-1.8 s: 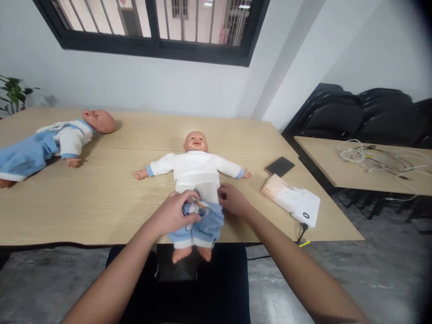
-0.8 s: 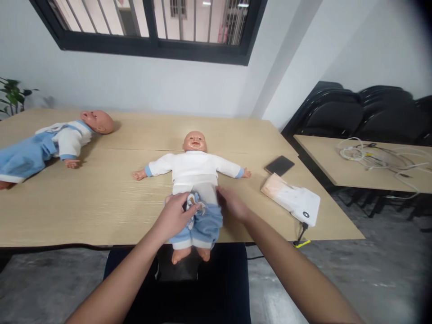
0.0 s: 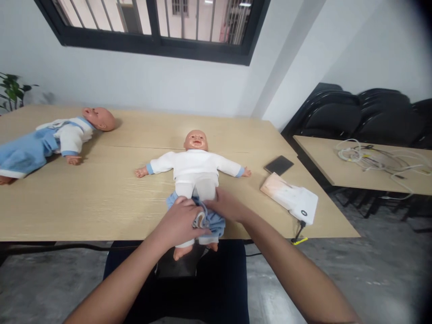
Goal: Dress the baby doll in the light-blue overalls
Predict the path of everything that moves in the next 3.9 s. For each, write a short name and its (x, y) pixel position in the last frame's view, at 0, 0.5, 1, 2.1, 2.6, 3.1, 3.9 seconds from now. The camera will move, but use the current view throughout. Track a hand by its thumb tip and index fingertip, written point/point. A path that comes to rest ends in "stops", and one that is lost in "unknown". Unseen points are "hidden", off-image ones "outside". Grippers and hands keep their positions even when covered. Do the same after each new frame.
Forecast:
light-blue overalls: (203, 223) (198, 221) (194, 225) (201, 216) (199, 207) (195, 204) (195, 202)
left hand: (212, 234)/(201, 223) (210, 256)/(206, 250) (221, 228)/(216, 230) (211, 177)/(209, 164) (214, 246)/(210, 235) (206, 227)/(207, 223) (205, 226)/(207, 220)
right hand: (202, 202)/(204, 194) (211, 175)/(207, 184) (204, 167)/(207, 164) (217, 205)/(218, 193) (217, 185)/(218, 185) (233, 238)/(231, 238) (223, 229)/(224, 223)

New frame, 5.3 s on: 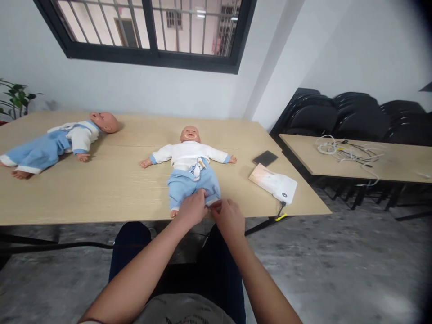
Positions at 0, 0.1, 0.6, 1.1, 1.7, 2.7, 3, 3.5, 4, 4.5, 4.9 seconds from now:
left hand: (203, 206)/(205, 196) (202, 205)/(204, 195) (207, 198)/(209, 191) (211, 175)/(200, 174) (179, 177)/(179, 170) (173, 151)/(175, 149) (172, 156)/(175, 152) (170, 157)/(168, 152) (166, 157)/(162, 154) (166, 157)/(166, 156) (169, 161)/(169, 162)
right hand: (214, 206)/(216, 206) (213, 206)/(216, 206) (211, 199)/(219, 196) (210, 204)/(215, 194) (222, 183)/(217, 182) (210, 154)/(210, 152) (209, 155)/(209, 152) (209, 155)/(209, 152) (208, 156)/(207, 154) (192, 146)/(188, 146) (163, 158)/(159, 158)

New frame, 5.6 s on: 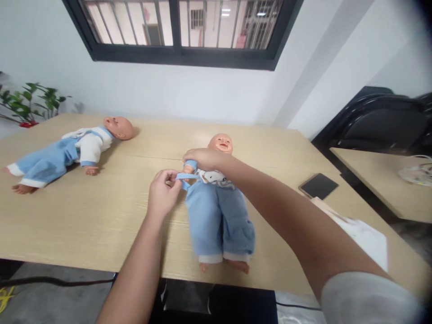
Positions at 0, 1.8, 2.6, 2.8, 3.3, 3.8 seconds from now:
baby doll in white shirt: (215, 187) (213, 187) (214, 184) (214, 185) (215, 193) (213, 196)
light-blue overalls: (219, 215) (217, 214) (216, 210) (217, 210) (218, 223) (214, 228)
left hand: (181, 178)/(180, 176) (187, 167)/(187, 167) (193, 174)/(200, 163) (194, 170)/(195, 169) (199, 173)/(201, 168) (197, 173)/(198, 171)
right hand: (193, 168)/(187, 167) (193, 161)/(193, 161) (199, 161)/(201, 166) (198, 161)/(200, 165) (201, 165)/(203, 166) (204, 167)/(203, 172)

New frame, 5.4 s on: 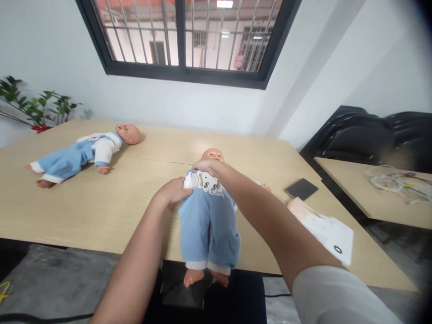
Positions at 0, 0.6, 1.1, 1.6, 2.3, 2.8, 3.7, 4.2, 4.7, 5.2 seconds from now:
light-blue overalls: (209, 222) (208, 223) (207, 223) (203, 226) (211, 226) (216, 227) (216, 231) (217, 230) (215, 227) (215, 225)
left hand: (192, 192)/(193, 186) (190, 191)/(188, 179) (185, 190)/(183, 182) (178, 190)/(178, 183) (180, 196)/(178, 189) (225, 195)/(230, 190) (236, 194)/(239, 196) (235, 193)/(238, 195) (234, 182)/(236, 184) (234, 178)/(236, 180)
right hand: (192, 167)/(197, 171) (188, 168)/(192, 173) (198, 165)/(199, 167) (183, 183)/(187, 181) (226, 192)/(223, 199) (243, 190)/(244, 190) (234, 181)/(237, 186) (229, 179)/(233, 186) (237, 180)/(232, 188) (234, 190)/(233, 189)

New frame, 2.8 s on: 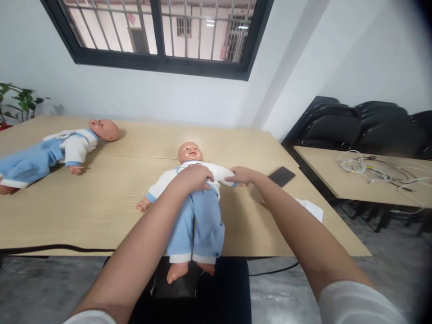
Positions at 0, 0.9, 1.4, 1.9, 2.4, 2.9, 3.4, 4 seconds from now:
left hand: (207, 186)/(212, 181) (217, 185)/(220, 186) (215, 183)/(218, 185) (215, 173)/(218, 175) (216, 169)/(218, 171) (217, 176)/(205, 183) (213, 181)/(206, 187) (210, 188)/(203, 197)
right hand: (226, 180)/(227, 180) (215, 171)/(218, 177) (211, 170)/(215, 177) (218, 171)/(215, 179) (215, 181)/(215, 180) (219, 180)/(219, 179) (219, 175)/(220, 180) (216, 191)/(218, 193)

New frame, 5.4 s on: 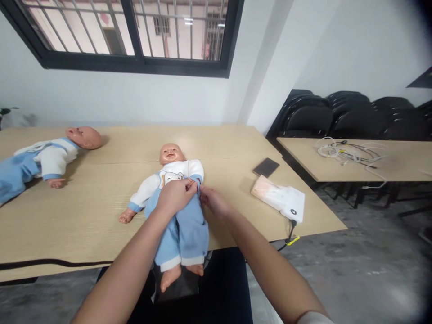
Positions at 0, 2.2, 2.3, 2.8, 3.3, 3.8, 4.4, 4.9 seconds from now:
baby doll in white shirt: (178, 191) (174, 199) (174, 199) (175, 200) (175, 201) (173, 205) (173, 196) (172, 183)
light-blue overalls: (182, 222) hidden (180, 235) (180, 236) (179, 236) (174, 241) (173, 228) (174, 212)
left hand: (196, 183)/(192, 193) (191, 207)/(180, 215) (192, 206)/(182, 216) (199, 196)/(188, 211) (195, 198)/(180, 210) (192, 201)/(181, 214) (188, 188)/(185, 198) (188, 175)/(183, 186)

